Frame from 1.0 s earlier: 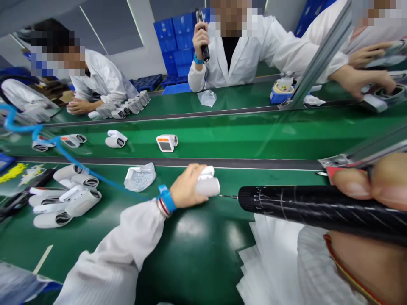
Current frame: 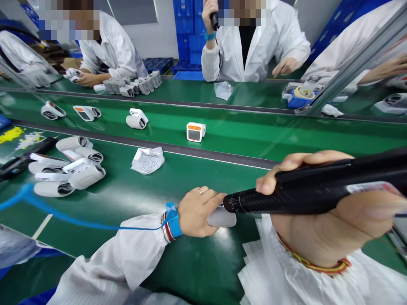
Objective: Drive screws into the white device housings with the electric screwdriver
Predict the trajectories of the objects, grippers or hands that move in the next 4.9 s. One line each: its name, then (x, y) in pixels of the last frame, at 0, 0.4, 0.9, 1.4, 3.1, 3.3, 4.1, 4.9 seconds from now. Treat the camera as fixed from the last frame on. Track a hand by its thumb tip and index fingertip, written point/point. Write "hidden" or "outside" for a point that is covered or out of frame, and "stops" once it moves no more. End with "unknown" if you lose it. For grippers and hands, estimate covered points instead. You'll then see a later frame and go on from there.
black electric screwdriver: (318, 186) (320, 185) (331, 173) outside hidden hidden (365, 192) (368, 197)
white wrist monitor with grey cuff: (221, 215) (223, 215) (227, 215) (247, 118) stops
left hand: (221, 220)/(226, 196) (222, 220)/(228, 196) (214, 224)/(219, 190) (211, 127)/(196, 120) (152, 163)/(149, 165) (152, 161)/(147, 164) (214, 209)/(219, 198) (215, 209)/(218, 201)

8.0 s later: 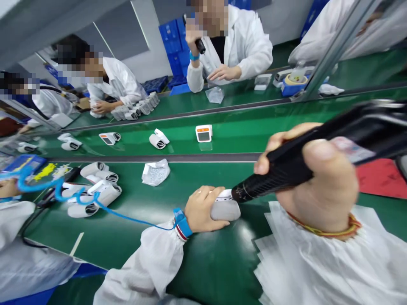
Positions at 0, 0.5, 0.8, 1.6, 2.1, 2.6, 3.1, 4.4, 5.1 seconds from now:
black electric screwdriver: (308, 157) (276, 145) (275, 145) (274, 145) (273, 145) (272, 147) (278, 145) (280, 170) (306, 165)
white wrist monitor with grey cuff: (225, 207) (199, 136) (211, 117) stops
white wrist monitor with grey cuff: (203, 133) (203, 133) (203, 133) (207, 182) (201, 183) (201, 183) (201, 183) (201, 183) (221, 199)
left hand: (229, 224)/(224, 189) (190, 139)/(190, 140) (212, 127)/(202, 122) (209, 176)/(206, 172) (162, 175)/(161, 174) (162, 174)/(160, 177) (180, 179)/(178, 182) (221, 213)/(209, 187) (224, 212)/(219, 185)
right hand: (305, 140)/(294, 140) (260, 128)/(265, 131) (263, 126)/(267, 129) (260, 127)/(267, 130) (256, 131)/(266, 133) (253, 134)/(261, 136) (263, 131)/(267, 135) (275, 161)/(266, 155) (312, 150)/(297, 145)

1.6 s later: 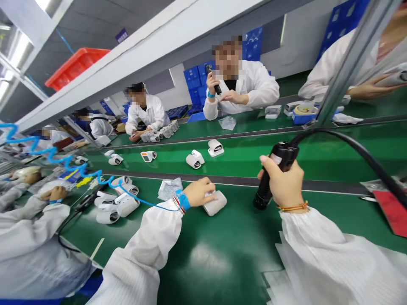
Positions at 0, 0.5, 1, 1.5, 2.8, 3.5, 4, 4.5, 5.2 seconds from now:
black electric screwdriver: (275, 172) (272, 173) (271, 174) (273, 173) (264, 193) (278, 189) (280, 190) (277, 193) (275, 193)
white wrist monitor with grey cuff: (215, 202) (210, 203) (210, 203) (210, 203) (210, 203) (228, 221) stops
left hand: (218, 197)/(215, 193) (175, 192)/(174, 191) (176, 191)/(174, 194) (191, 197)/(189, 200) (228, 236)/(216, 206) (231, 236)/(226, 206) (234, 239)/(230, 209) stops
right hand: (260, 156)/(268, 159) (256, 160)/(266, 161) (253, 161)/(262, 164) (258, 160)/(264, 164) (257, 185)/(256, 180) (277, 179)/(274, 174) (269, 182)/(268, 176) (266, 191)/(263, 181) (262, 193)/(260, 180)

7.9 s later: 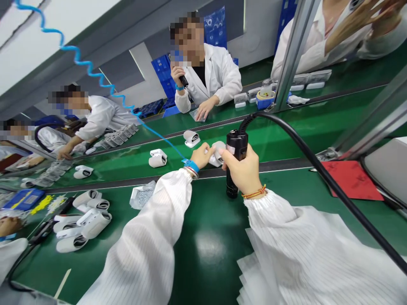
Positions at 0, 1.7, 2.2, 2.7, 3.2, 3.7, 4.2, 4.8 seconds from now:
black electric screwdriver: (235, 161) hidden hidden hidden (226, 201) (224, 194) (227, 186) (225, 184)
white wrist monitor with grey cuff: hidden (181, 202) (181, 202) (181, 202) (183, 201) (203, 222) (203, 225) (201, 225)

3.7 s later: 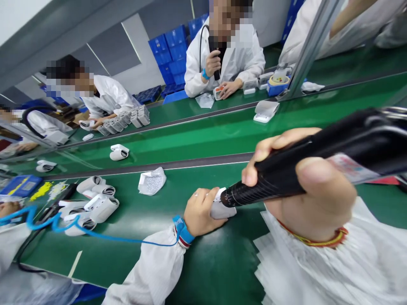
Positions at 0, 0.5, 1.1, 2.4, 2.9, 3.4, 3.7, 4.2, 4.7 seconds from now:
black electric screwdriver: (308, 163) (288, 160) (280, 159) (249, 150) (250, 151) (247, 154) (247, 155) (249, 157) (253, 162)
white wrist monitor with grey cuff: (222, 206) (225, 208) (226, 208) (192, 159) (188, 133) stops
left hand: (227, 215)/(219, 190) (229, 216)/(222, 191) (229, 215)/(223, 192) (199, 170)/(183, 154) (179, 169)/(177, 164) (158, 183)/(157, 184) (155, 181)/(155, 182) (213, 198)/(211, 199) (225, 202)/(225, 203)
right hand: (302, 156)/(282, 147) (260, 159)/(256, 161) (250, 159)/(251, 167) (229, 143)/(237, 145) (232, 143)/(238, 145) (229, 146)/(235, 148) (228, 147)/(235, 148) (230, 148)/(236, 151) (237, 151)/(237, 152)

